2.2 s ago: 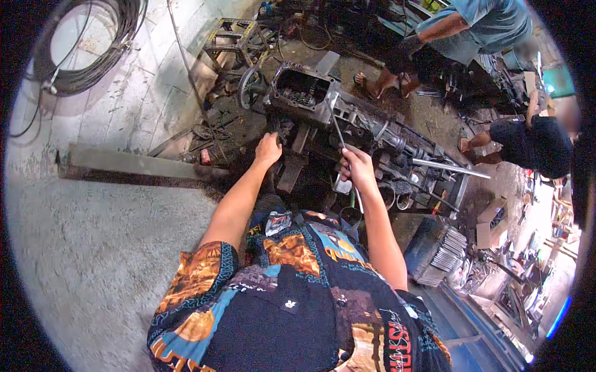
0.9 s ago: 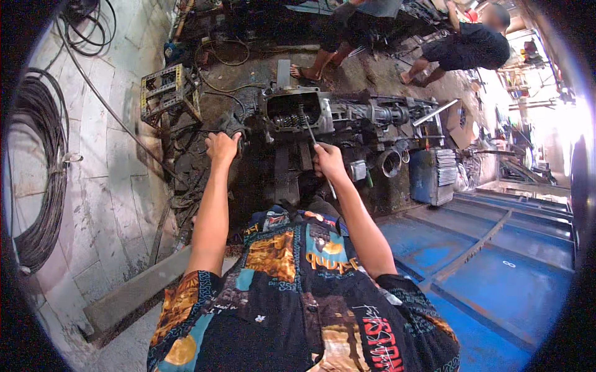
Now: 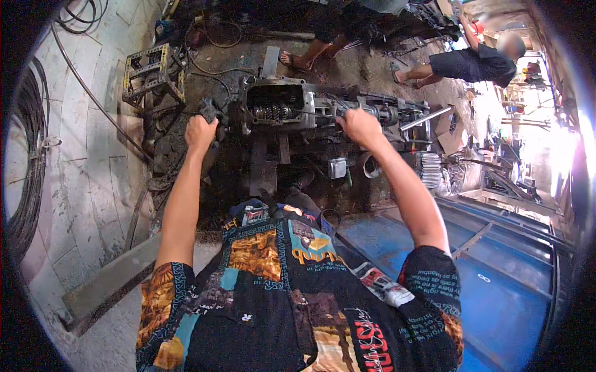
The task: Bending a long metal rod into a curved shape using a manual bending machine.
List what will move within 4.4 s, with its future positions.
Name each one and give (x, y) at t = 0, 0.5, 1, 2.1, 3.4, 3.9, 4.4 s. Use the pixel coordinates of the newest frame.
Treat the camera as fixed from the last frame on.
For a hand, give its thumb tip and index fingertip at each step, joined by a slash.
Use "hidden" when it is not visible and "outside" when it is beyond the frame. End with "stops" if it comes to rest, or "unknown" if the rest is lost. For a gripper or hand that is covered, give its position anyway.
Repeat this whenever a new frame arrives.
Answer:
thin metal lever bar: (328, 117) (329, 102) (325, 111) (326, 105) (367, 154) (370, 156) (371, 158)
dark greasy rag: (210, 113) (204, 109) (207, 114) (208, 118) (260, 146) (244, 140) (258, 148)
left hand: (216, 120)/(202, 123) (211, 115)/(196, 119) (213, 123)/(199, 124) (215, 128)/(196, 125) (265, 155)/(251, 144) (253, 142)/(232, 143) (261, 155)/(248, 149)
right hand: (341, 119)/(349, 122) (331, 99)/(331, 100) (332, 115)/(336, 116) (332, 111)/(338, 112) (358, 151)/(356, 147) (359, 148)/(354, 144) (371, 148)/(358, 150)

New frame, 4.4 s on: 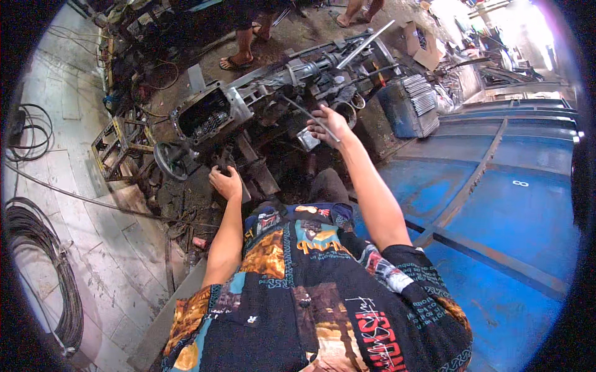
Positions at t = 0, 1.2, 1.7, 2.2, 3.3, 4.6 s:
long steel pipe: (366, 44) (370, 43) (354, 47) (354, 46) (356, 45) (359, 43)
green lever handle: (326, 143) (326, 143) (326, 143) (316, 148) (313, 142) (315, 141)
left hand: (228, 166)/(215, 167) (304, 128)/(299, 126) (318, 123)/(312, 124) (314, 148)/(314, 151) (316, 144)/(304, 143) (317, 143)/(306, 142)
right hand: (321, 105)/(312, 113) (362, 46)/(359, 43) (349, 41)/(349, 41) (348, 39)/(349, 41) (348, 38)/(350, 43) (359, 45)/(355, 39)

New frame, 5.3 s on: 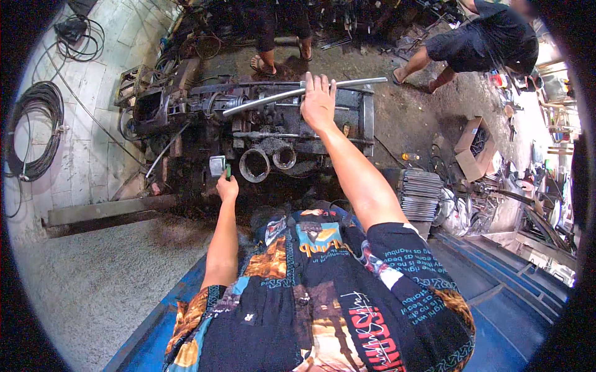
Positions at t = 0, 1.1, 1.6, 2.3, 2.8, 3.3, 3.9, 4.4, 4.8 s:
right hand: (309, 94)/(309, 75) (314, 94)/(313, 83) (315, 95)/(315, 84) (317, 96)/(316, 85) (315, 95)/(318, 84) (317, 95)/(320, 85) (321, 96)/(320, 83) (323, 98)/(324, 85) (324, 97)/(326, 85)

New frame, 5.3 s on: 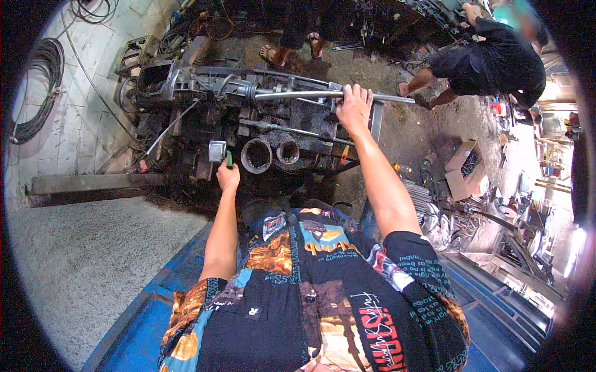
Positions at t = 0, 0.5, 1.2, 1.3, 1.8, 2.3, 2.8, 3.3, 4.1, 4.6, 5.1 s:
left hand: (233, 164)/(227, 157) (233, 166)/(229, 165) (233, 176)/(223, 173) (234, 171)/(225, 165) (298, 106)/(289, 91) (290, 103)/(285, 101) (284, 100)/(275, 102) (291, 99)/(283, 99) (288, 101)/(280, 102) (289, 102)/(283, 103) (284, 105)/(272, 104)
right hand: (342, 100)/(346, 89) (348, 104)/(354, 94) (352, 103)/(357, 96) (354, 104)/(358, 97) (374, 105)/(377, 98) (376, 105)/(379, 103) (374, 105)/(375, 102) (382, 102)/(384, 100) (379, 104)/(381, 98) (380, 104)/(382, 100) (384, 101)/(386, 97)

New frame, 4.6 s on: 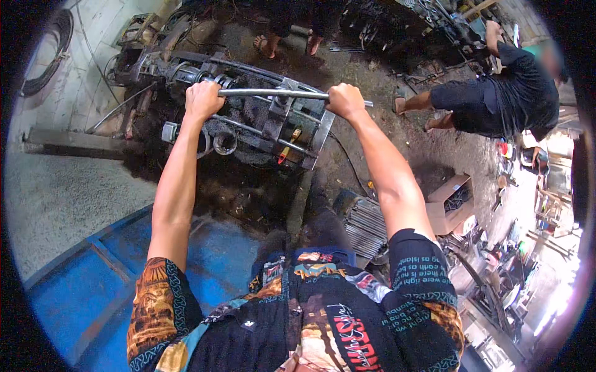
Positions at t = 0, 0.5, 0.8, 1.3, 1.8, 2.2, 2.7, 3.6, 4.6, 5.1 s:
long steel pipe: (283, 93) (279, 92) (279, 93) (279, 89) (275, 94) (268, 101) (280, 96) (285, 89) stops
short thin steel rod: hidden hidden hidden hidden hidden hidden hidden (253, 98) (313, 116) (323, 118)
left hand: (220, 93)/(215, 93) (217, 96)/(208, 94) (217, 96)/(207, 95) (212, 96)/(205, 94) (216, 124)/(208, 125) (247, 155)/(237, 160) (193, 188)/(198, 184) (172, 165)/(183, 164) (187, 162)/(188, 162) (200, 150)/(200, 150)
right hand: (331, 106)/(336, 102) (337, 103)/(342, 99) (340, 99)/(345, 97) (338, 103)/(341, 97) (333, 73)/(335, 70) (310, 52)/(304, 45) (230, 66)/(238, 65) (265, 90)/(266, 81) (305, 110)/(304, 115) (315, 111)/(311, 115)

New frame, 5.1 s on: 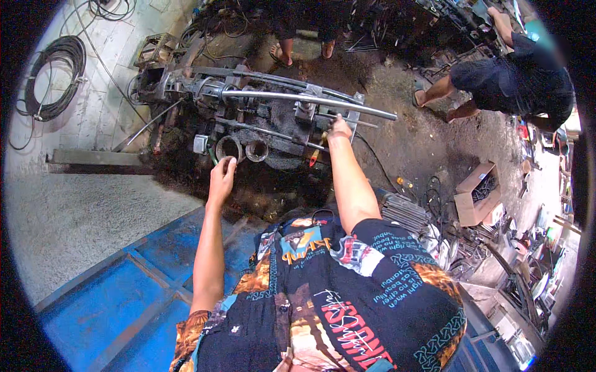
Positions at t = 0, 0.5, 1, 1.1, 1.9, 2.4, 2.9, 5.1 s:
long steel pipe: (310, 99) (309, 98) (298, 96) (297, 97) (308, 102) (314, 102) (319, 101) (330, 101)
short thin steel rod: (347, 120) (395, 153) (340, 128) (339, 128) (334, 124) (339, 123) (332, 119) hidden
left hand: (235, 159)/(233, 159) (271, 108)/(267, 92) (277, 101)/(268, 92) (276, 101)/(267, 91) (273, 102)/(272, 90) (244, 97)/(245, 87) (246, 97)/(246, 87) (185, 132)/(179, 121)
right hand: (339, 114)/(336, 118) (394, 142)/(397, 143) (351, 136)/(349, 136) (348, 134)/(346, 134) (326, 123)/(323, 117) (335, 126)/(334, 118) (327, 113)/(324, 107) (284, 81)/(293, 77)

